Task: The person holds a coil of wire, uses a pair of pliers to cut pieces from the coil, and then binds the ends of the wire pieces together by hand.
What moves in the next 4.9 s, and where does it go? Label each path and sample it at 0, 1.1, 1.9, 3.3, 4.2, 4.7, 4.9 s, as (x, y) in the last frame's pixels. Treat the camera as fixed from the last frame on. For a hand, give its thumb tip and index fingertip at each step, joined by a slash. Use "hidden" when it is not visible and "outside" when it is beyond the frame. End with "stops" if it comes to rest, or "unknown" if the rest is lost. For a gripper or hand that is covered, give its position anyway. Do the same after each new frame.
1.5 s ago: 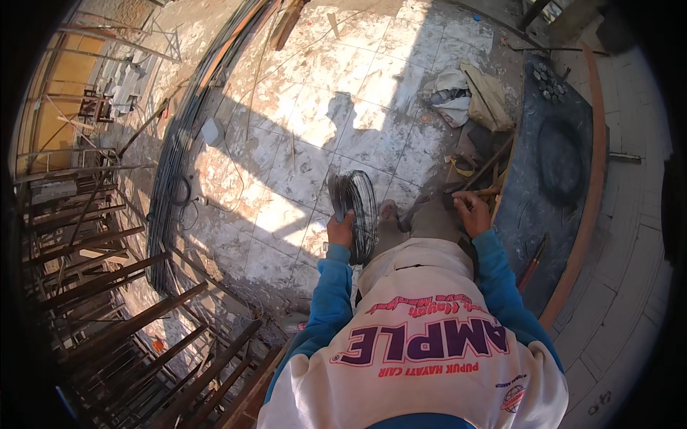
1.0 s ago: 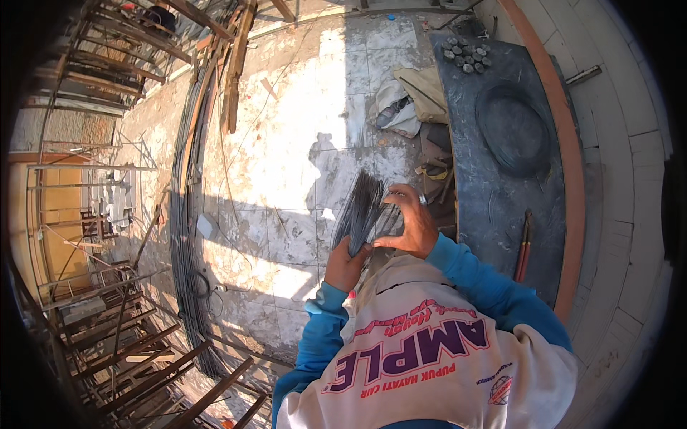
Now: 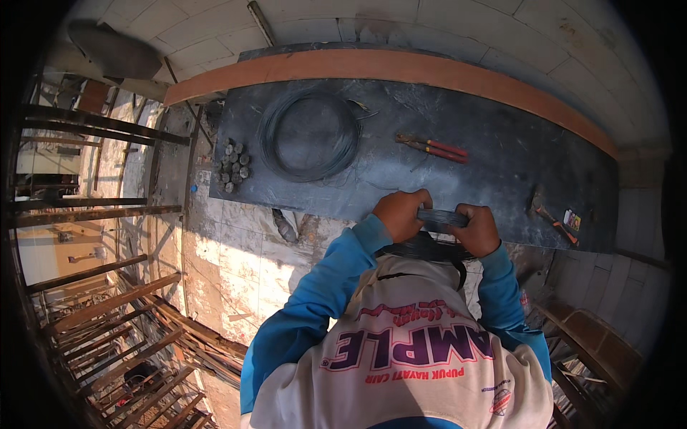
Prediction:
dark coil of tie wire: (435, 234) (449, 213) (464, 216) (465, 193) stops
grey coil of tie wire: (310, 136) (310, 136) (305, 135) (302, 130) (296, 131) stops
left hand: (422, 221)/(426, 207) (392, 153)/(384, 140) (350, 168)/(349, 156) (342, 176)/(328, 162) (322, 168)/(309, 156) (321, 159)/(308, 151) (326, 165)/(312, 155)
right hand: (445, 226)/(454, 223) (482, 181)/(488, 180) (499, 192)/(509, 201) (386, 142)/(388, 144) (381, 135)/(382, 136) (465, 122)/(465, 126) (506, 129)/(506, 134)

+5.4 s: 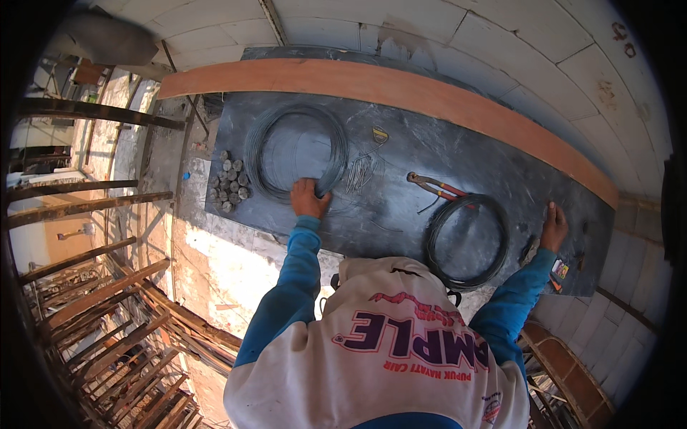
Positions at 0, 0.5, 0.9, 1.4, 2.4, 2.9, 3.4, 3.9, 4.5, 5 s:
short thin piece of wire: hidden hidden hidden hidden hidden (453, 209) (492, 248) (481, 234) (410, 251) (408, 247)
left hand: (326, 194)/(314, 183) (339, 192)/(327, 172) (364, 189)/(358, 175) (358, 193)/(359, 180) (359, 196)/(358, 184) (419, 238)/(419, 217) (327, 217)/(333, 216) (295, 222)/(293, 214) (409, 257)/(408, 248) (395, 246)/(398, 241)
right hand: (552, 202)/(550, 200) (482, 230)/(479, 232) (514, 241)/(511, 245) (568, 250)/(565, 249) (547, 220)/(542, 224) (461, 209)/(456, 211) (502, 252)/(501, 247) (490, 236)/(489, 236) (419, 255)/(420, 249) (423, 263)/(423, 257)

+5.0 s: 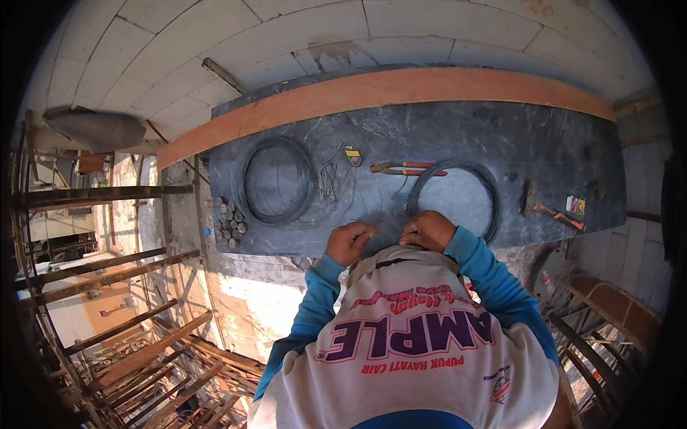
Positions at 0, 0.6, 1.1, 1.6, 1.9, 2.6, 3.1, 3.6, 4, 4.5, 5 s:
red-handled cutting pliers: (407, 168) (405, 168) (406, 155) (409, 110) (399, 166) (407, 235) (412, 251) (421, 260) (426, 260) (399, 243) (383, 234)
short thin piece of wire: (384, 232) (347, 213) (349, 194) (352, 193) (345, 167) (431, 186) (436, 197) (440, 206) (443, 214) (419, 184) (400, 179)
left hand: (372, 235)/(374, 230) (340, 213)/(345, 206) (345, 199)/(348, 195) (348, 192)/(350, 190) (324, 162)/(328, 162) (425, 172)/(429, 173) (445, 210)/(447, 210) (460, 220)/(461, 218) (445, 199)/(449, 200) (418, 171)/(421, 176) (401, 169)/(405, 173)
right hand: (403, 243)/(404, 238) (412, 176)/(408, 162) (412, 162)/(415, 148) (399, 120)/(410, 104) (389, 169)/(385, 163) (394, 240)/(404, 227) (401, 256)/(413, 244) (413, 264)/(426, 256) (416, 261)/(416, 266) (391, 244)/(395, 249) (377, 235)/(379, 240)

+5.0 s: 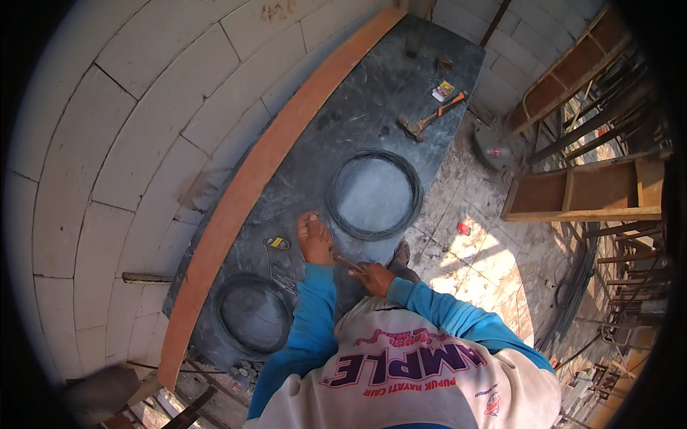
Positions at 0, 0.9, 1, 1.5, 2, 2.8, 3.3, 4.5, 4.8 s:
red-handled cutting pliers: (355, 267) (332, 276) (336, 272) (357, 252) (323, 285) (427, 163) (412, 149) stops
short thin piece of wire: (319, 221) (283, 248) (285, 247) (249, 265) (269, 266) (328, 243) (364, 243) hidden hidden
left hand: (311, 215)/(317, 214) (267, 241)/(272, 240) (274, 240)/(277, 238) (237, 262)/(239, 261) (254, 266)/(262, 261) (323, 248)/(326, 247) (351, 251)/(349, 253) (349, 315)/(329, 314) (357, 295)/(355, 295)
right hand: (352, 271)/(358, 273) (331, 280)/(339, 281) (332, 279)/(341, 282) (350, 268)/(354, 272) (320, 290)/(325, 287) (427, 172)/(431, 162) (381, 228)/(379, 225) (391, 241)/(381, 229) (375, 229)/(366, 220)

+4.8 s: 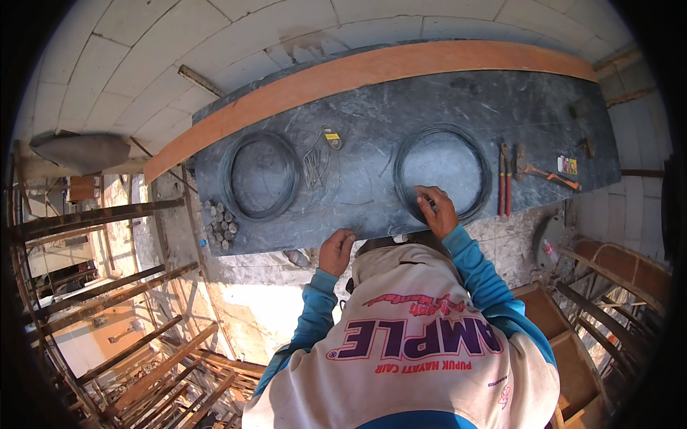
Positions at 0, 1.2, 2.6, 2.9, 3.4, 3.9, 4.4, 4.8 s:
dark coil of tie wire: (442, 175) (442, 175) (442, 175) (442, 175) (442, 178) (442, 191) (446, 194) (456, 194)
left hand: (354, 236)/(353, 234) (224, 161)/(224, 156) (424, 155)/(408, 124) (422, 156)/(413, 125) (411, 145)/(406, 131) (413, 160)/(409, 143) (446, 248)/(459, 227) (463, 244)/(460, 227)
right hand: (418, 203)/(418, 189) (464, 183)/(449, 186) (508, 195)/(497, 190) (487, 217)/(485, 219) (450, 215)/(458, 236) (455, 224)/(451, 238) (461, 221)/(451, 236) (476, 219)/(465, 234)

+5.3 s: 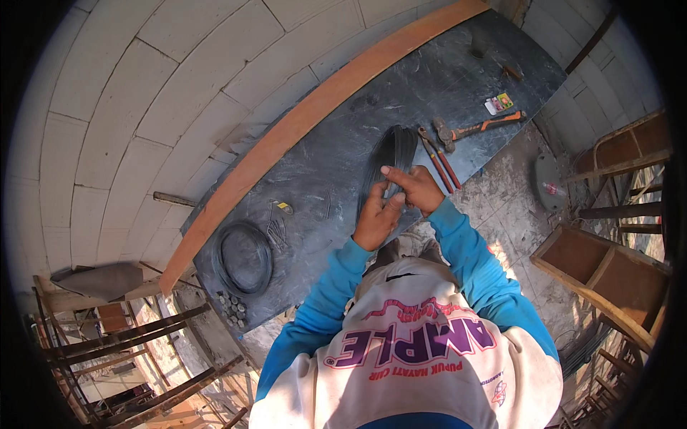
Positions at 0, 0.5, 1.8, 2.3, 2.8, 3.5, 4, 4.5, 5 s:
dark coil of tie wire: (388, 182) (361, 170) (361, 165) (361, 166) (373, 178) (370, 185) (372, 183) (368, 173) (368, 175)
short thin piece of wire: hidden hidden hidden (384, 192) (386, 190) (390, 193) (395, 193) (397, 182) (399, 182)
left hand: (399, 192)/(397, 187) (349, 171)/(353, 188) (360, 168)/(362, 196) (362, 172)/(365, 199) (377, 183)/(383, 204) (383, 196)/(389, 208) (387, 194)/(385, 194) (389, 190)/(388, 174) (396, 198)/(394, 175)
right hand: (386, 170)/(403, 193) (366, 157)/(349, 164) (380, 159)/(368, 168) (390, 192)/(386, 188) (387, 199)/(377, 194) (398, 198)/(396, 176) (401, 195)/(400, 170) (389, 188)/(390, 166) (395, 169)/(390, 175)

